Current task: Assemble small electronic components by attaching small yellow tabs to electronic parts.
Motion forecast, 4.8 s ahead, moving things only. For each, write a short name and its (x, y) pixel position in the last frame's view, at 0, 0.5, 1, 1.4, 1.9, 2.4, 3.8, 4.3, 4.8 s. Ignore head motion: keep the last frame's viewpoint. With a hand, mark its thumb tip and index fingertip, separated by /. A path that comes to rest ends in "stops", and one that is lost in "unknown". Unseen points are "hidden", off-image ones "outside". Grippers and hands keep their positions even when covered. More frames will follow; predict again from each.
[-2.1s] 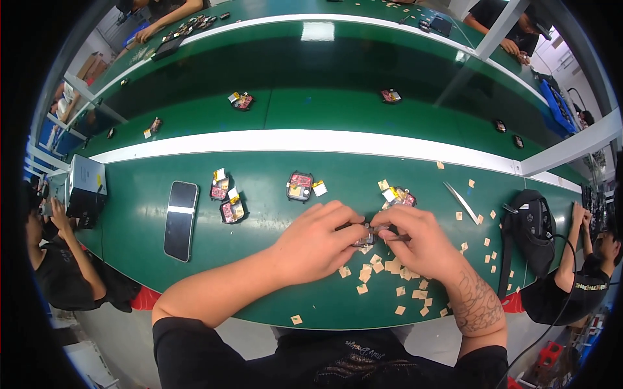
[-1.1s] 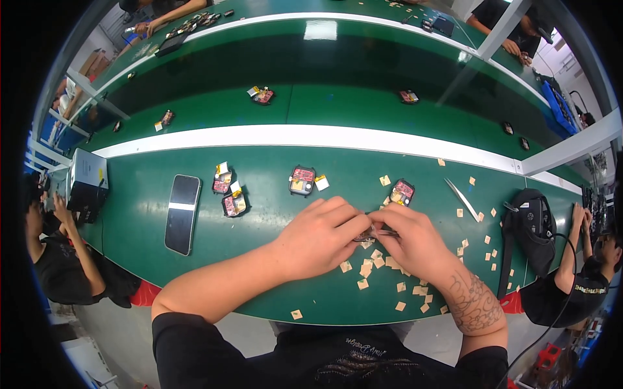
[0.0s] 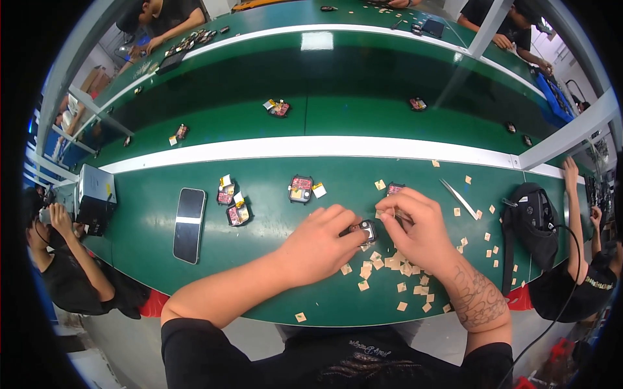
black watch case with red circuit board: (363, 232) (373, 231) (457, 212) (383, 105) (400, 109) stops
black watch case with red circuit board: (278, 109) (278, 109) (278, 109) (288, 108) (300, 107) (349, 226) (366, 233) (362, 234) (360, 235)
metal tweezers: (402, 220) (394, 225) hidden hidden hidden hidden (377, 229) (373, 234) (381, 230)
left hand: (353, 249)/(365, 237) (353, 240)/(368, 220) (356, 191)/(355, 186) (336, 97)/(331, 89) (313, 111)/(315, 83) (362, 236)/(381, 218) (358, 244)/(371, 201) stops
right hand: (384, 218)/(380, 210) (370, 226)/(368, 209) (387, 209)/(393, 187) (394, 193)/(398, 182) (394, 190)/(392, 188) (409, 190)/(399, 186) (386, 235)/(377, 224) (390, 245)/(381, 233) (382, 233)/(378, 225)

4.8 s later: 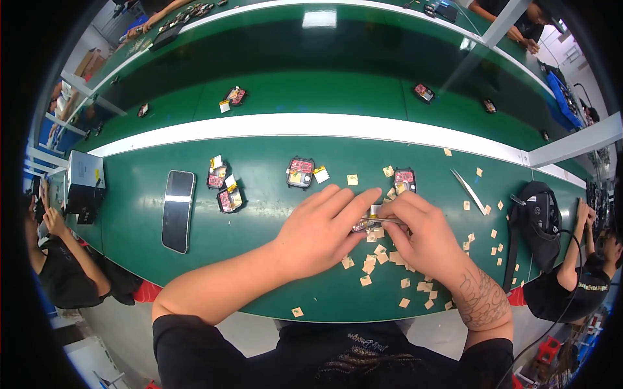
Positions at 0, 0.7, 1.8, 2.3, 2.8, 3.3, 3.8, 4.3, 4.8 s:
black watch case with red circuit board: (363, 225) (363, 229) (365, 231) (366, 232) (369, 235) (374, 233) (367, 229) (364, 236) (356, 234)
metal tweezers: (387, 221) (401, 221) (395, 227) (398, 227) (404, 228) (403, 227) (386, 231) (390, 231) (400, 228)
left hand: (357, 236)/(377, 191) (357, 243)/(378, 197) (359, 247)/(375, 211) (359, 247)/(370, 215) (356, 249)/(369, 219) (353, 246)/(365, 227) (355, 246)/(362, 231) (358, 246)/(360, 227) (363, 247)/(363, 223)
right hand: (387, 224)/(384, 216) (385, 222)/(389, 216) (381, 233)/(380, 216) (386, 227)/(376, 215) (385, 233)/(376, 219) (383, 227)/(374, 214) (378, 232)/(372, 219) stops

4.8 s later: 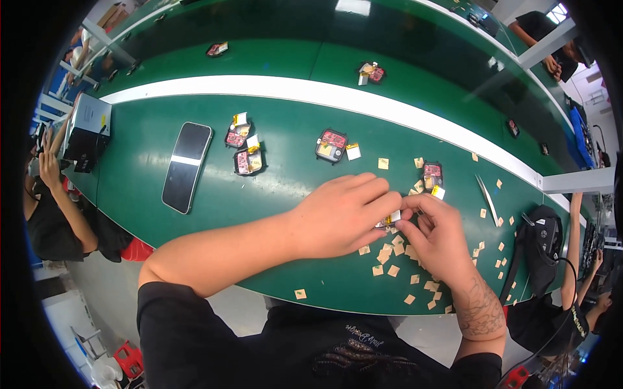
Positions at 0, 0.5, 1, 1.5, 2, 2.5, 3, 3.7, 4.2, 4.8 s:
black watch case with red circuit board: (387, 220) (388, 218) (388, 216) (392, 214) (390, 216) (394, 216) (393, 218) (392, 226) (395, 230) (412, 223)
metal tweezers: (421, 223) (424, 222) (416, 219) (414, 219) (406, 218) (417, 222) (416, 224) (417, 225) (409, 231) (423, 218)
left hand: (380, 235)/(388, 210) (382, 234)/(387, 207) (381, 234)/(383, 206) (381, 232)/(383, 205) (379, 232)/(386, 206) (379, 234)/(387, 209) (377, 234)/(387, 209) (378, 239)/(386, 216) (381, 246)/(385, 224) (387, 231)/(394, 204)

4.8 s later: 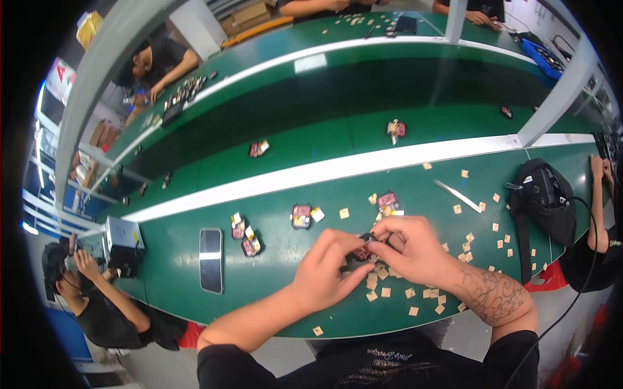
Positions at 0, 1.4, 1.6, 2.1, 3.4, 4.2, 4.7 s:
black watch case with red circuit board: (363, 251) hidden (398, 122) stops
black watch case with red circuit board: (396, 129) (392, 153) (355, 222) (360, 242) (381, 256) (381, 263) (373, 256)
metal tweezers: (391, 240) hidden hidden (403, 216) (385, 253) (397, 242) (396, 241)
left hand: (367, 262)/(358, 240) (392, 150)/(404, 128) (355, 227)/(369, 208) (369, 263)/(357, 225) (369, 271)/(376, 235) (373, 277)/(374, 231) (363, 270)/(367, 240)
right hand: (373, 245)/(374, 242) (403, 174)/(392, 172) (407, 183)/(394, 171) (390, 220)/(379, 211) (392, 257)/(386, 248) (379, 247)/(378, 233) (381, 251)/(377, 240)

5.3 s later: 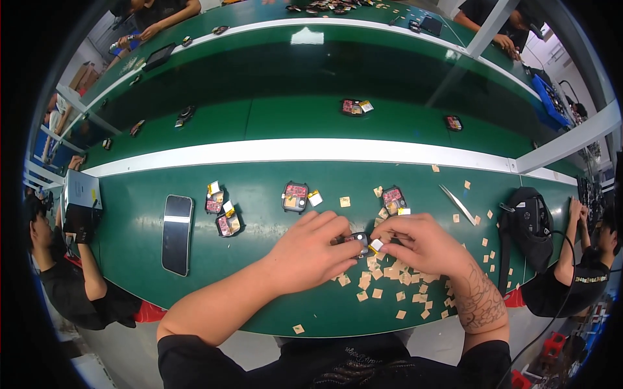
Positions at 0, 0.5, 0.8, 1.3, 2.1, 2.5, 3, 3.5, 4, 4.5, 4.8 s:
black watch case with red circuit board: (357, 244) (354, 244) (355, 246) (355, 249) (354, 249) (357, 244) (401, 246) (371, 101) (393, 107) (428, 119) (428, 119)
black watch case with red circuit board: (352, 107) (352, 107) (352, 107) (352, 107) (352, 107) (352, 107) (352, 107) (352, 107) (487, 141) (418, 255) (380, 244)
metal tweezers: (399, 239) (386, 245) (379, 247) (382, 244) (391, 260) hidden hidden hidden hidden hidden (372, 236)
left hand: (347, 264)/(358, 250) (349, 263)/(353, 250) (349, 263)/(352, 249) (351, 263)/(351, 248) (353, 262)/(353, 245) (356, 255)/(356, 237) (355, 233)/(352, 211) (356, 100)/(352, 91) (409, 130)/(421, 100) (351, 247)/(368, 209) (353, 247)/(366, 210)
right hand: (381, 250)/(375, 236) (372, 249)/(366, 235) (370, 250)/(364, 236) (369, 248)/(366, 237) (375, 256)/(365, 235) (382, 240)/(376, 221) (372, 233)/(372, 220) (394, 213)/(386, 202) (392, 218)/(382, 217) (395, 231)/(385, 223) (381, 242)/(379, 235)

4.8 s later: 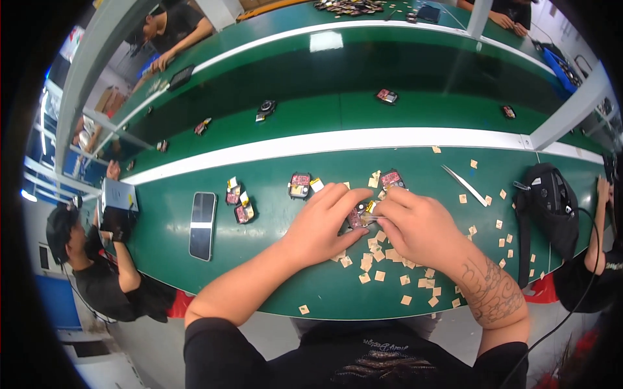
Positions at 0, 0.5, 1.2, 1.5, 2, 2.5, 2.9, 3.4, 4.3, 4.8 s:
black watch case with red circuit board: (360, 216) (372, 229) (366, 224) (372, 228) (365, 222) (365, 222) (364, 223) (369, 225) stops
metal tweezers: (375, 219) (376, 225) (384, 221) (377, 223) (388, 227) (390, 223) (391, 220) (393, 217) (384, 221) (389, 226)
left hand: (360, 232)/(368, 194) (363, 236)/(375, 204) (362, 237)/(367, 204) (360, 238)/(371, 208) (359, 236)/(363, 199) (358, 237)/(363, 201) (359, 236)/(363, 203) (360, 239)/(363, 220) stops
right hand: (384, 225)/(381, 217) (388, 231)/(384, 219) (386, 225)/(386, 219) (382, 228)/(383, 220) (386, 231)/(388, 223) (374, 252)/(376, 244) (380, 233)/(375, 219) (381, 221)/(378, 211) (377, 225)/(370, 212) (375, 227)/(371, 215)

